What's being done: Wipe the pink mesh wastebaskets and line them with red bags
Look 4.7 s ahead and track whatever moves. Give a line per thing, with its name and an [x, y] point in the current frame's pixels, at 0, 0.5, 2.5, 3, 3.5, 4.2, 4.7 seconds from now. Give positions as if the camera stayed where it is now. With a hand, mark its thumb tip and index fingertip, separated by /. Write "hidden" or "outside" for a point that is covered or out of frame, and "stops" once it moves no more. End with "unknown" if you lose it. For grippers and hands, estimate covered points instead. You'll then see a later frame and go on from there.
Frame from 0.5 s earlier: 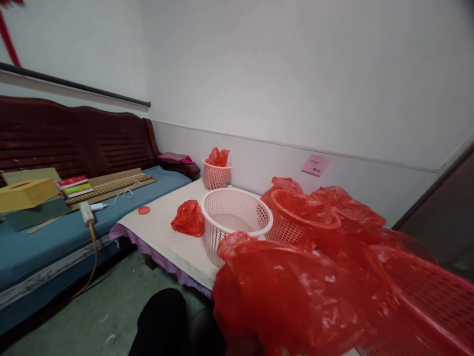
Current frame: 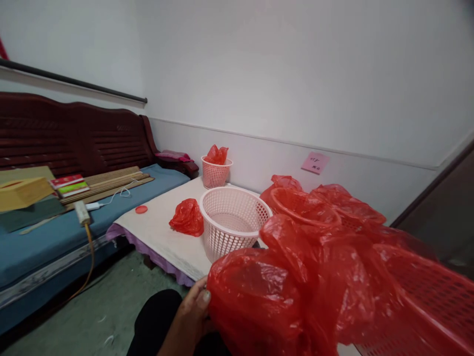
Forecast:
red plastic bag: [285, 292] hidden [231, 252] [248, 243] [235, 252] [229, 242] [244, 212]
left hand: [208, 283]/[211, 275] [204, 247]/[205, 240] unknown

